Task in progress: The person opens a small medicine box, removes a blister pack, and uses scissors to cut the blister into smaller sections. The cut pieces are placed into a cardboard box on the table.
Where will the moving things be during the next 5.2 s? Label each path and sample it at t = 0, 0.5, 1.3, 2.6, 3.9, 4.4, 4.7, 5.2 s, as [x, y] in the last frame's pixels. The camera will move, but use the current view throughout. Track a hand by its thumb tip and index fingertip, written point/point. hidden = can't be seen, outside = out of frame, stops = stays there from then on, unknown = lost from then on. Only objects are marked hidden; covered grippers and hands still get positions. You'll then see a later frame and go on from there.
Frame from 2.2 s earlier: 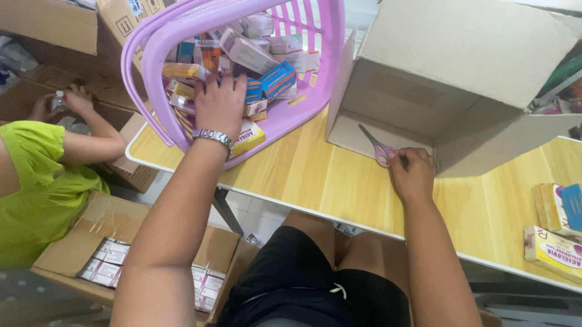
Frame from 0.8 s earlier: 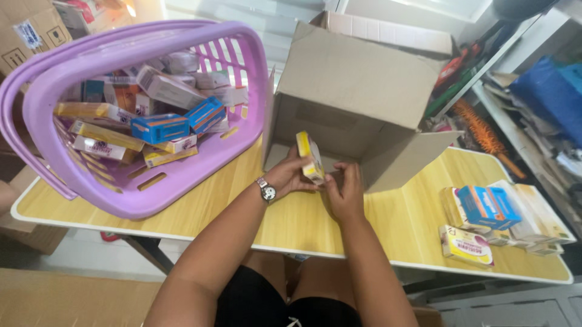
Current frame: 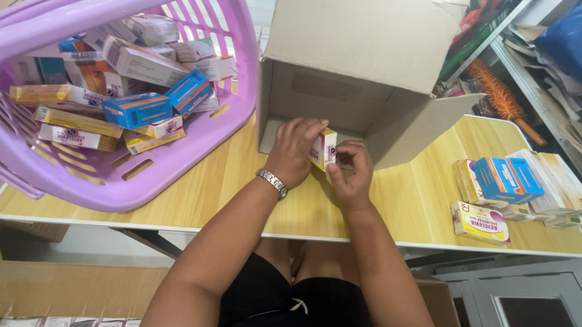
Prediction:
yellow and white medicine box: [324, 149] [318, 145] [319, 133] [330, 131] [322, 129] stops
left hand: [315, 151]/[325, 123] [321, 158]/[323, 124] [324, 159]/[322, 136] [305, 137]/[302, 114] [309, 127]/[314, 111] stops
right hand: [328, 163]/[339, 150] [315, 164]/[331, 149] [314, 163]/[328, 150] [317, 160]/[331, 154] [314, 162]/[322, 159] [314, 162]/[319, 155] stops

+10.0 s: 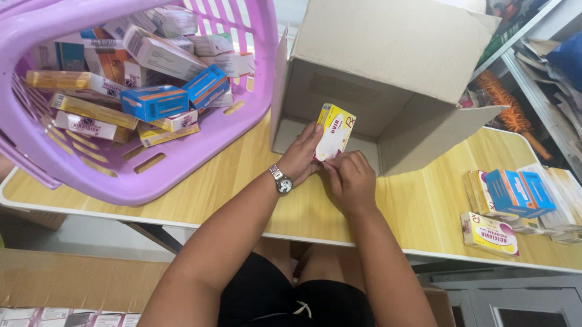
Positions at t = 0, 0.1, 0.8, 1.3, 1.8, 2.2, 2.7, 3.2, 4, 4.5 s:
yellow and white medicine box: [335, 132] [334, 132] [330, 130] [331, 133] [330, 135] [331, 136] [319, 128] [325, 136] stops
left hand: [318, 125]/[331, 123] [318, 126]/[330, 125] [316, 123]/[328, 123] [316, 125]/[329, 122] [318, 127]/[330, 127] [317, 125]/[330, 125] [301, 116]/[327, 127] [309, 123]/[337, 137] stops
right hand: [326, 164]/[332, 163] [326, 164]/[333, 164] [322, 168]/[329, 170] [322, 171]/[328, 172] [321, 174]/[327, 174] [319, 177]/[325, 177] [355, 160]/[359, 164] [444, 244]/[449, 245] [439, 256]/[430, 250] [439, 257]/[420, 252]

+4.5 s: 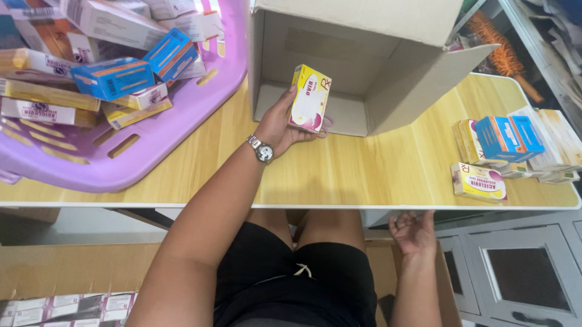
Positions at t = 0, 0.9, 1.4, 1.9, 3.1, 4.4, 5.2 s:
yellow and white medicine box: [310, 98] [301, 92] [295, 83] [289, 82] [297, 83] [337, 78] [339, 74]
left hand: [292, 86]/[320, 97] [304, 90]/[291, 69] [291, 79]/[290, 74] [294, 80]/[290, 69] [281, 72]/[295, 67] [308, 94]/[305, 79] [316, 97]/[314, 94]
right hand: [435, 207]/[416, 205] [327, 150]/[342, 134] [305, 100]/[322, 89] [310, 101]/[320, 83] [309, 121]/[319, 111] [337, 90]/[371, 78] [353, 77]/[370, 69]

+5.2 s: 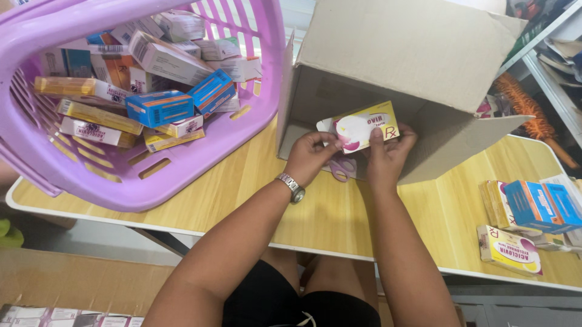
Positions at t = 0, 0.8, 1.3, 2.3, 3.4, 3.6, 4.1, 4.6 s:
yellow and white medicine box: [364, 126] [359, 128] [361, 126] [354, 128] [396, 124] [387, 131] [379, 135] [398, 142]
left hand: [339, 145]/[336, 141] [331, 142]/[329, 139] [330, 138]/[328, 133] [327, 137]/[328, 131] [323, 138]/[314, 119] [325, 140]/[322, 123] [314, 145]/[327, 135] [321, 134]/[317, 120]
right hand: [377, 131]/[395, 125] [369, 133]/[389, 126] [373, 132]/[394, 126] [362, 137]/[388, 128] [395, 137]/[418, 129] [392, 136]/[415, 122] [376, 137]/[402, 108] [348, 141]/[355, 127]

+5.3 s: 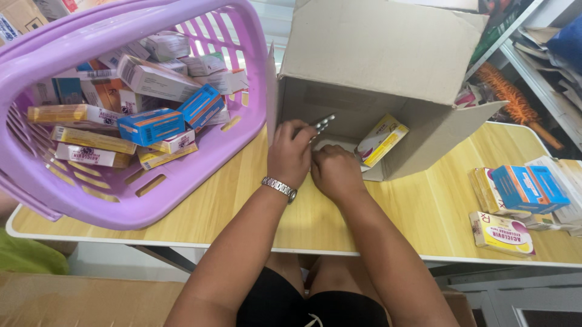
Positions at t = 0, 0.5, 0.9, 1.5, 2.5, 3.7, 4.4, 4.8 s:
yellow and white medicine box: [381, 142] [381, 142] [384, 147] [353, 128] [319, 135] [322, 139] [328, 134] [339, 128]
silver blister packs: [319, 126] [325, 158] [317, 153] stops
folded white paper leaflet: [352, 152] [382, 141] [436, 151] [446, 189] [350, 168] [367, 151] hidden hidden
left hand: [308, 143]/[314, 133] [333, 173]/[326, 149] [369, 178]/[358, 132] [365, 155]/[341, 112] [312, 124]/[333, 132] [330, 136]/[341, 137] [314, 128]/[335, 130] [328, 131]/[338, 138]
right hand: [314, 162]/[318, 161] [378, 139]/[381, 140] [407, 148]/[414, 144] [377, 161]/[389, 159] [332, 169]/[335, 163] [351, 152]/[354, 144] [331, 156]/[339, 144] [351, 145]/[354, 141]

